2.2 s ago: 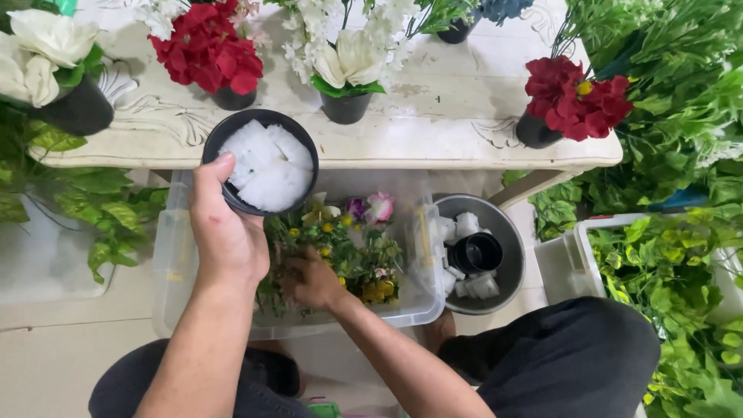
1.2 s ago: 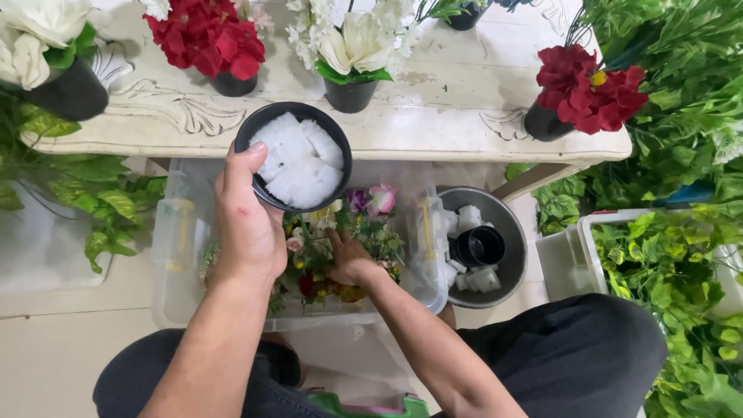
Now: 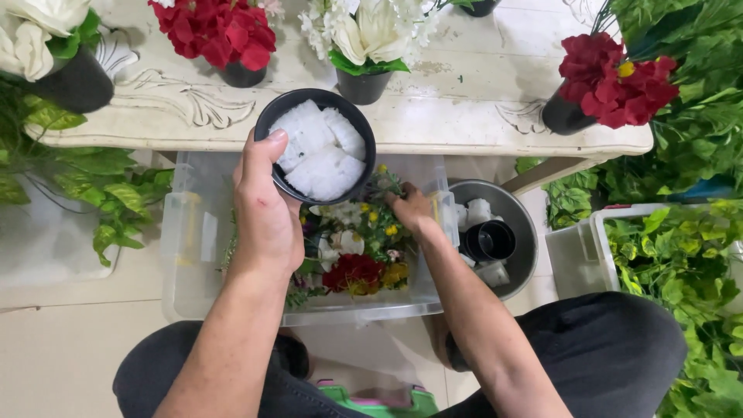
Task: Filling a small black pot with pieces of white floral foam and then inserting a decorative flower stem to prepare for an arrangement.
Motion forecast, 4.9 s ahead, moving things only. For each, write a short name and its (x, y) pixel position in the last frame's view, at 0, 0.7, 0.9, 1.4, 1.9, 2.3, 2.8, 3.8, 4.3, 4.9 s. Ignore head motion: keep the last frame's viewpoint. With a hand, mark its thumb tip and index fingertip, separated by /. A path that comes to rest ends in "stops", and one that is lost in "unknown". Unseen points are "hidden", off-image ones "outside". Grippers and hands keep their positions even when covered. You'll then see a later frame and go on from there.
small black pot filled with white foam: (315, 146) (317, 143) (314, 145) (309, 143) (316, 139) (312, 137) (303, 144) (300, 140) (306, 136) (310, 140)
loose red artificial flower: (352, 273) (345, 269) (346, 270) (376, 274) (334, 272) stops
left hand: (285, 135)/(287, 107) (284, 130)/(287, 106) (284, 133)/(285, 108) (281, 132)/(282, 105) (280, 122)/(284, 102) (276, 126)/(295, 118) (271, 121)/(278, 110) (264, 118)/(275, 101) (268, 113)/(279, 100) (274, 120)/(284, 108)
right hand: (387, 195)/(398, 192) (356, 282)/(365, 282) (356, 266)/(364, 272) (375, 240)/(377, 232) (304, 262)/(306, 238) (294, 284)/(287, 264) (337, 251)/(349, 259) (278, 260)/(296, 266) (287, 234)/(294, 236) (353, 221)/(348, 213)

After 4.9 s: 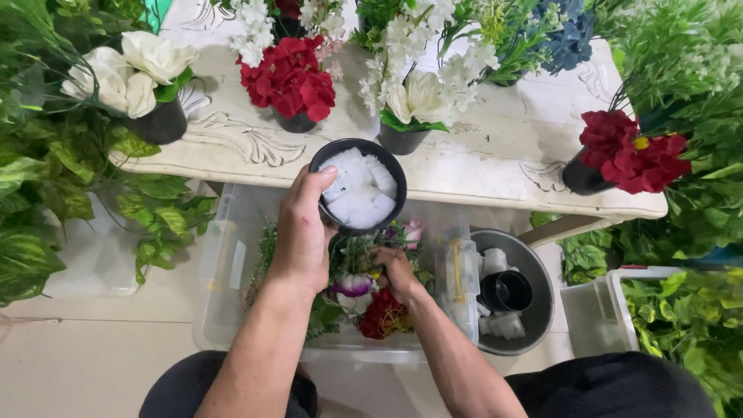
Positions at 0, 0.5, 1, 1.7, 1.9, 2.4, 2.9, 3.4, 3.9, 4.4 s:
small black pot filled with white foam: (358, 186) (360, 187) (361, 186) (359, 183) (363, 186) (359, 188) (360, 186) (361, 191) (417, 235) (448, 267)
pink-tipped artificial flower stem: hidden hidden hidden (389, 261) (389, 264) (357, 267) (378, 253) (499, 241) (722, 167) outside
purple and white artificial flower: (352, 286) (330, 306) (323, 310) stops
left hand: (332, 168)/(336, 157) (336, 168)/(339, 158) (336, 167)/(336, 154) (333, 166)/(337, 155) (338, 166)/(341, 153) (336, 169)/(339, 156) (336, 167)/(336, 153) (342, 178)/(343, 161) (410, 216)/(399, 203) (438, 246)/(443, 244)
right hand: (373, 261)/(368, 253) (327, 293)/(320, 293) (319, 258)/(323, 245) (387, 251)/(385, 239) (404, 228)/(396, 235) (363, 319)/(366, 314) (399, 278)/(396, 282) (502, 240)/(495, 244) (509, 238)/(502, 224) (518, 233)/(508, 219)

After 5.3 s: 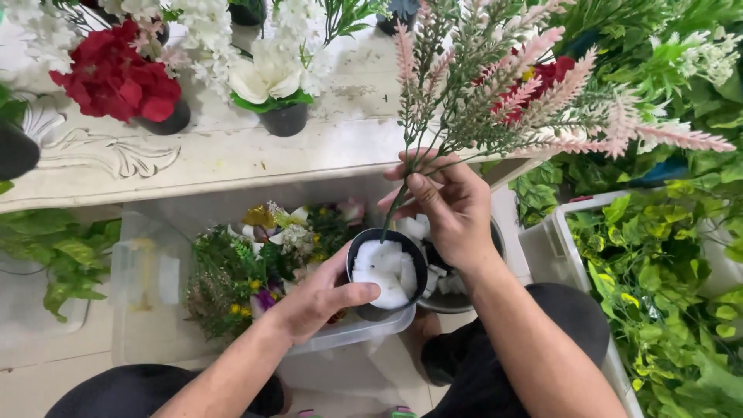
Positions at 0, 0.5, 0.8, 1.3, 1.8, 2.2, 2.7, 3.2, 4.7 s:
pink-tipped artificial flower stem: (476, 99) (452, 91) (426, 78) (401, 81) (395, 94) (387, 90) (384, 94) (377, 103) (370, 110)
left hand: (377, 288)/(391, 245) (377, 285)/(393, 244) (368, 272)/(388, 241) (370, 268)/(387, 255) (371, 275)/(388, 258) (370, 275)/(387, 260) (372, 271)/(383, 263) (369, 266)/(381, 255) (378, 257)/(386, 256)
right hand: (411, 180)/(405, 160) (405, 178)/(399, 160) (397, 176)/(385, 164) (388, 177)/(374, 177) (384, 181)/(373, 188) (381, 183)/(371, 188) (381, 185)/(371, 193) (377, 188)/(368, 198) (371, 195)/(372, 209)

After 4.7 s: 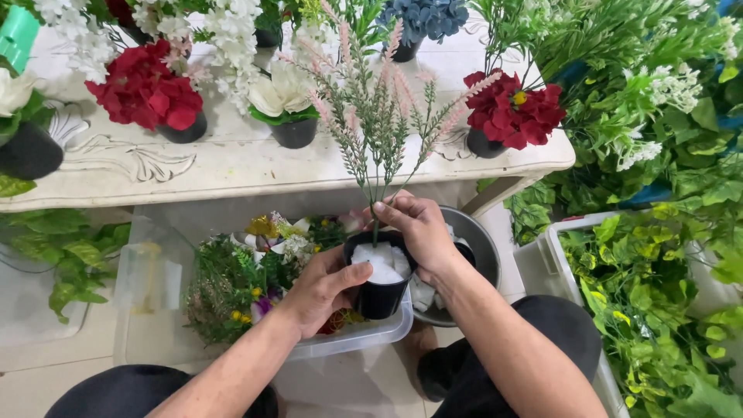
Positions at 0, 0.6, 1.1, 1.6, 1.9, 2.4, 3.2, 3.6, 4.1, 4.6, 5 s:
small black pot filled with white foam: (378, 272) (376, 270) (376, 270) (371, 261) (371, 261) (371, 264) (377, 268) (376, 275) (367, 248) (377, 262) (379, 262)
pink-tipped artificial flower stem: (381, 118) (379, 119) (385, 120) (375, 106) (378, 110) (378, 115) (398, 128) (385, 144) (368, 119) (388, 139) (385, 140)
left hand: (379, 261)/(385, 262) (375, 261)/(383, 260) (375, 262)/(382, 262) (365, 259)/(377, 244) (369, 265)/(377, 241) (372, 267)/(376, 239) (376, 275)/(381, 242) (370, 281)/(381, 258) (361, 262)/(373, 220) (372, 273)/(378, 239) (375, 268)/(384, 240)
right hand: (373, 204)/(373, 218) (374, 209)/(378, 225) (369, 210)/(376, 230) (371, 207)/(364, 215) (375, 214)/(373, 215) (370, 218)/(371, 218) (380, 206)/(381, 206) (375, 216)/(385, 229) (371, 220)/(366, 210) (377, 208)/(385, 216) (373, 208)/(387, 219)

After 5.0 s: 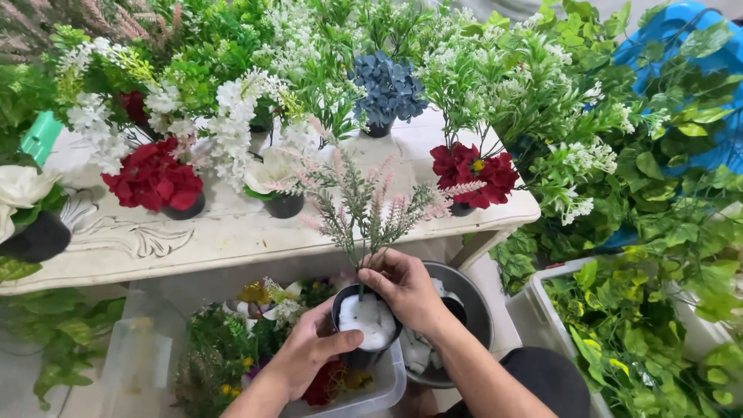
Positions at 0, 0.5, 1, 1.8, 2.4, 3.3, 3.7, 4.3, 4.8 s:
small black pot filled with white foam: (367, 323) (366, 321) (366, 324) (347, 297) (337, 324) (333, 332) (334, 329) (335, 325) (333, 321)
pink-tipped artificial flower stem: (367, 209) (372, 205) (368, 199) (320, 190) (292, 223) (282, 215) (288, 214) (282, 209) (290, 216)
left hand: (362, 330)/(372, 300) (361, 336)/(368, 300) (360, 336)/(373, 302) (343, 319)/(344, 272) (323, 283)/(314, 283) (317, 278)/(316, 271) (323, 282)/(319, 273) stops
right hand: (360, 271)/(373, 281) (359, 272)/(367, 279) (359, 272)/(368, 282) (360, 287)/(345, 261) (345, 313)/(331, 285) (345, 323)/(329, 303) (343, 322)/(328, 299) (344, 317)/(332, 295) (341, 317)/(330, 288)

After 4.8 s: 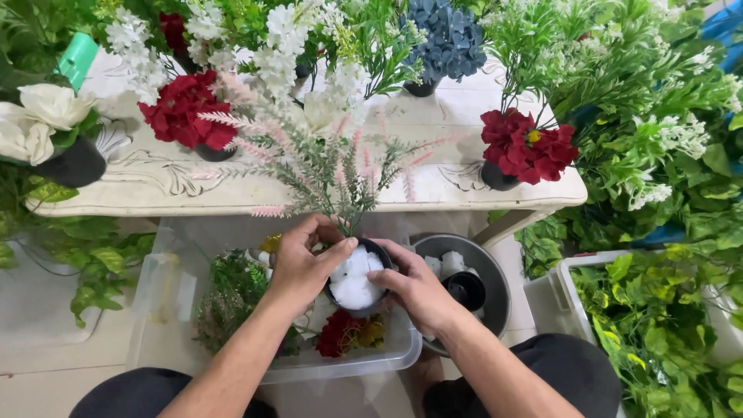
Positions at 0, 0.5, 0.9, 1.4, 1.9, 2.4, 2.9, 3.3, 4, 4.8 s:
small black pot filled with white foam: (359, 278) (374, 260) (377, 255) (379, 253) (378, 253) (379, 253) (379, 252) (382, 247) (379, 246) (353, 274)
pink-tipped artificial flower stem: (325, 166) (368, 131) (383, 114) (388, 113) (386, 114) (388, 123) (385, 143) (387, 146) (378, 143) (332, 228)
left hand: (352, 242)/(344, 231) (352, 237)/(347, 226) (355, 235)/(351, 222) (356, 238)/(356, 224) (353, 238)/(354, 225) (356, 241)/(354, 225) (354, 240)/(356, 226) (354, 239)/(355, 229) (351, 241)/(355, 232) (342, 262)/(350, 266)
right hand: (368, 274)/(358, 245) (385, 252)/(375, 230) (393, 242)/(378, 224) (394, 244)/(380, 222) (393, 245)/(381, 224) (392, 247)/(380, 223) (392, 248)/(379, 222) (394, 244)/(384, 217) (397, 243)/(385, 220) (374, 255)/(361, 235)

